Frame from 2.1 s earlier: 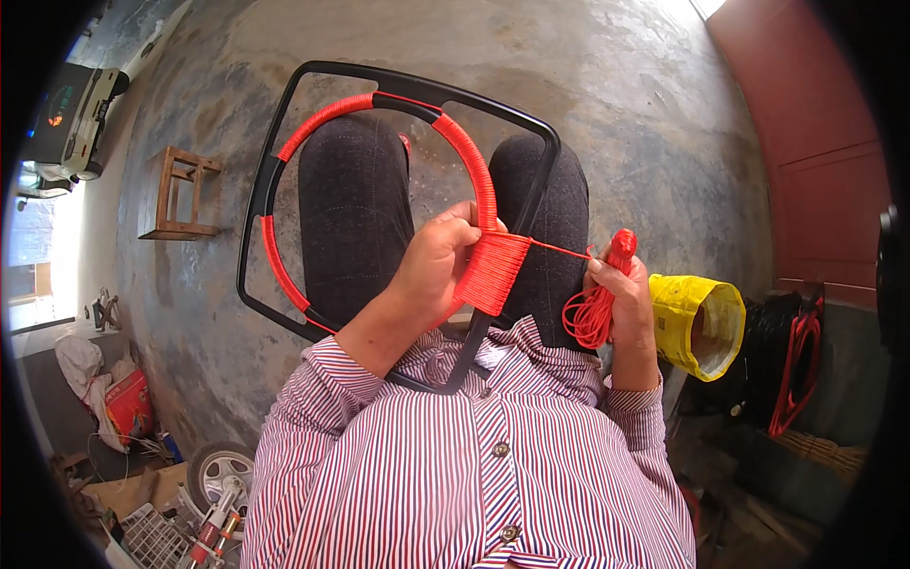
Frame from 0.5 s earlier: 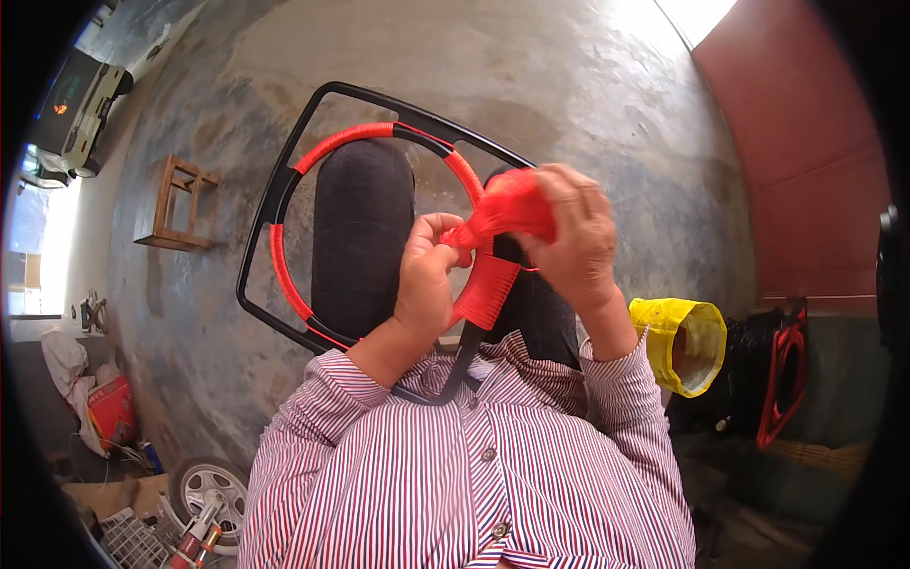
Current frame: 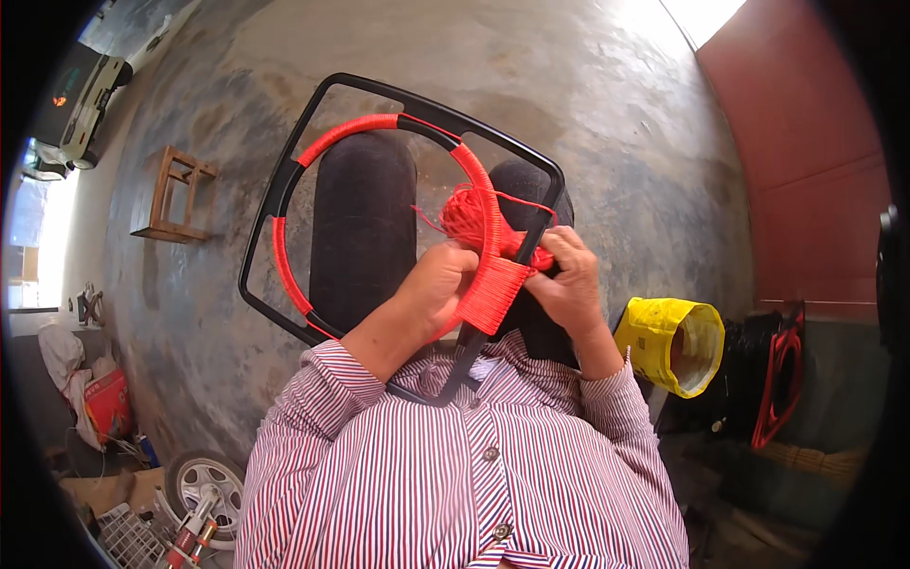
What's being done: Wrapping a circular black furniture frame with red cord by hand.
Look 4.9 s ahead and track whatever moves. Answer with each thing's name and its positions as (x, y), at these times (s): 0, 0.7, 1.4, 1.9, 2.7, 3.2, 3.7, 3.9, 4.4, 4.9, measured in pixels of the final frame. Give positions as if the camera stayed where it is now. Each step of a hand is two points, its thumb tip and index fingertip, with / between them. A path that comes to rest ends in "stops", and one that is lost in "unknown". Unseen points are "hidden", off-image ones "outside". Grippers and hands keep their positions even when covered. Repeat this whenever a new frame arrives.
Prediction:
bundle of red cord: (491, 230) (578, 280) (610, 319) (613, 320) (611, 323) (602, 329) (686, 290) (548, 340) (528, 201) (556, 316)
left hand: (491, 254)/(508, 238) (466, 240)/(485, 236) (479, 247)/(493, 240) (478, 253)/(499, 244) (481, 255)/(499, 245) (493, 263)/(502, 239) (502, 242)/(507, 253) (500, 249)/(502, 257) (505, 251)/(511, 256) (494, 239)/(500, 248)
right hand: (524, 265)/(527, 230) (565, 267)/(566, 242) (614, 308)/(614, 290) (614, 306)/(615, 289) (612, 311)/(612, 294) (601, 326)/(601, 293) (717, 275)/(708, 246) (543, 346)/(531, 292) (521, 213)/(530, 158) (568, 304)/(572, 304)

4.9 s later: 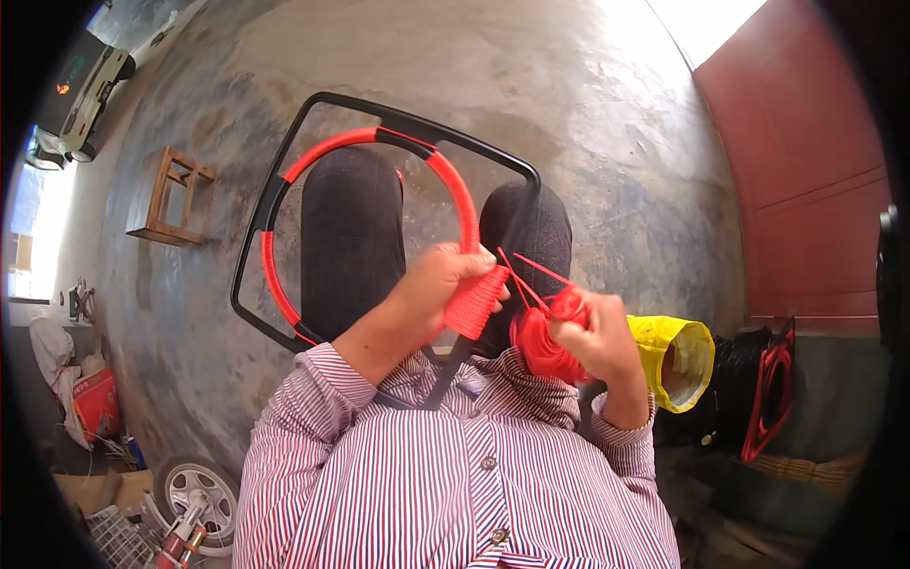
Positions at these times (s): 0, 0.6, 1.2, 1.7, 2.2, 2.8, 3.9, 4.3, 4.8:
black furniture frame with red-wrapped ring: (370, 245) (374, 246) (377, 243) (376, 245) (204, 283) (237, 270) (164, 253) (264, 293) (311, 282)
bundle of red cord: (552, 336) (579, 323) (560, 365) (578, 355) (535, 414) (543, 402) (499, 393) (452, 403) (438, 366)
left hand: (492, 260)/(498, 269) (490, 279)/(495, 273) (490, 292)/(497, 273) (480, 311)/(489, 268) (132, 432)/(263, 328) (176, 370)/(329, 318) (81, 345)/(179, 307) (156, 304)/(248, 299) (190, 286)/(301, 291)
right hand: (564, 324)/(567, 324) (578, 314)/(568, 265) (541, 367)/(561, 365) (568, 352)/(573, 334) (531, 437)/(524, 405) (538, 416)/(536, 386) (534, 385)/(492, 328) (469, 412)/(439, 369) (428, 381)/(432, 355)

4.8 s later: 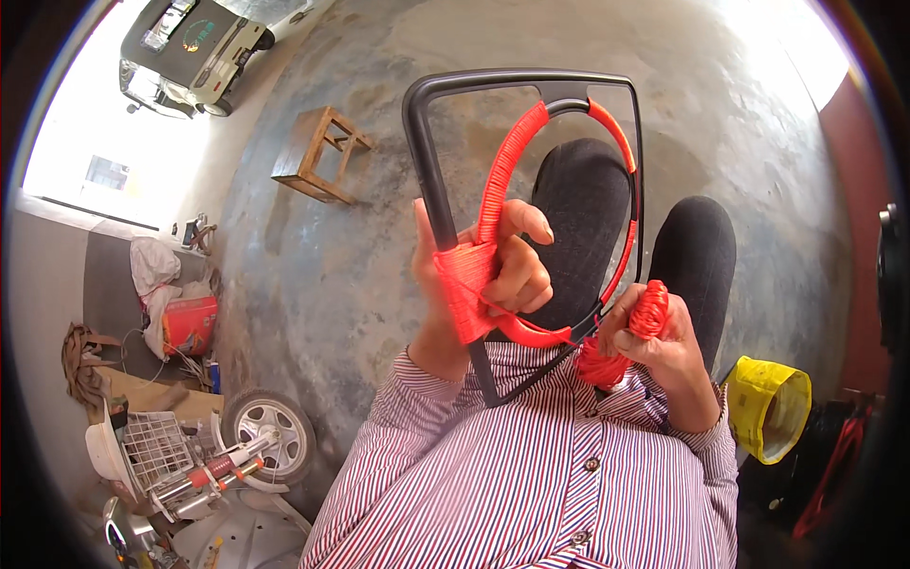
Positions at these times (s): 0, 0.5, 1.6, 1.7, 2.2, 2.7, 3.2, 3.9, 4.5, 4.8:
black furniture frame with red-wrapped ring: (552, 228) (561, 226) (562, 234) (565, 232) (571, 225) (568, 220) (570, 222) stops
bundle of red cord: (626, 336) (599, 340) (585, 314) (585, 284) (555, 257) (544, 248) (584, 256) (541, 269) (554, 259) (544, 263)
left hand: (406, 207)/(546, 232) (406, 210)/(530, 197) (422, 252)/(503, 232) (421, 251)/(499, 233) (440, 261)/(500, 236) (464, 258)/(463, 234) (469, 262)/(466, 243) (471, 265)/(467, 246) (482, 262)/(468, 239) (484, 269)/(462, 246)
right hand: (617, 346)/(619, 327) (592, 353)/(592, 340) (559, 327)/(571, 316) (559, 298)/(568, 285) (518, 273)/(522, 248) (515, 274)/(518, 242) (553, 255)/(559, 236) (514, 272)/(519, 245) stops

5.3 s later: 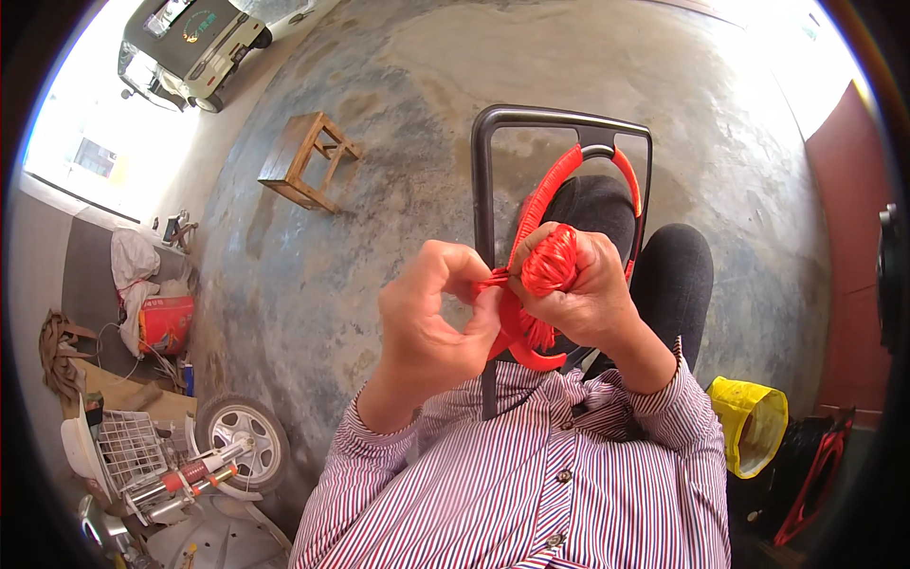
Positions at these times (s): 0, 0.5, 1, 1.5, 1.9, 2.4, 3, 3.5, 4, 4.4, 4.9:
bundle of red cord: (546, 277) (559, 298) (540, 325) (535, 327) (532, 325) (525, 324) (550, 297) (567, 289) (541, 303) (538, 296) (549, 279)
left hand: (491, 288)/(478, 272) (477, 271)/(460, 264) (475, 273)/(460, 265) (470, 273)/(458, 266) (474, 293)/(452, 272) (461, 281)/(454, 285) (457, 281)/(449, 289) (460, 279)/(458, 285) (478, 281)/(469, 285) (484, 284)/(473, 283) (495, 288)/(488, 281)
right hand: (522, 290)/(526, 269) (522, 304)/(525, 280) (506, 336)/(504, 274) (505, 336)/(501, 277) (500, 337)/(502, 284) (493, 335)/(498, 286) (520, 292)/(524, 273) (528, 292)/(541, 267) (504, 303)/(519, 277) (507, 301)/(520, 274) (514, 299)/(525, 270)

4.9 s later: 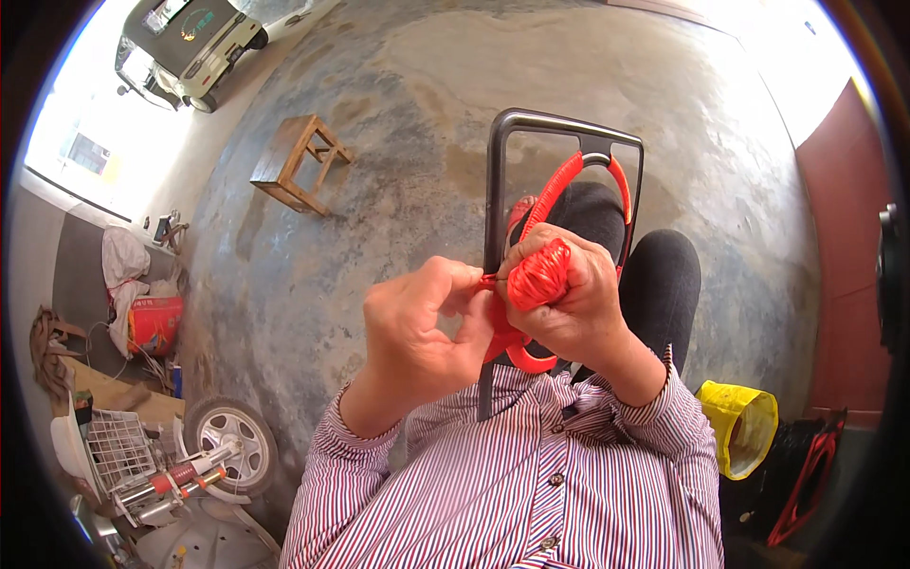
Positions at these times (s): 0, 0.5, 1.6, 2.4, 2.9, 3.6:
bundle of red cord: (537, 280) (531, 274) (533, 332) (527, 339) (528, 335) (530, 328)
left hand: (485, 289)/(478, 282) (484, 278)/(473, 278) (475, 271)/(471, 281) stops
right hand: (504, 300)/(514, 271) (505, 287)/(515, 269) (507, 336)/(503, 278) (507, 341)/(503, 275) (507, 340)/(509, 273) (500, 328)/(510, 274)

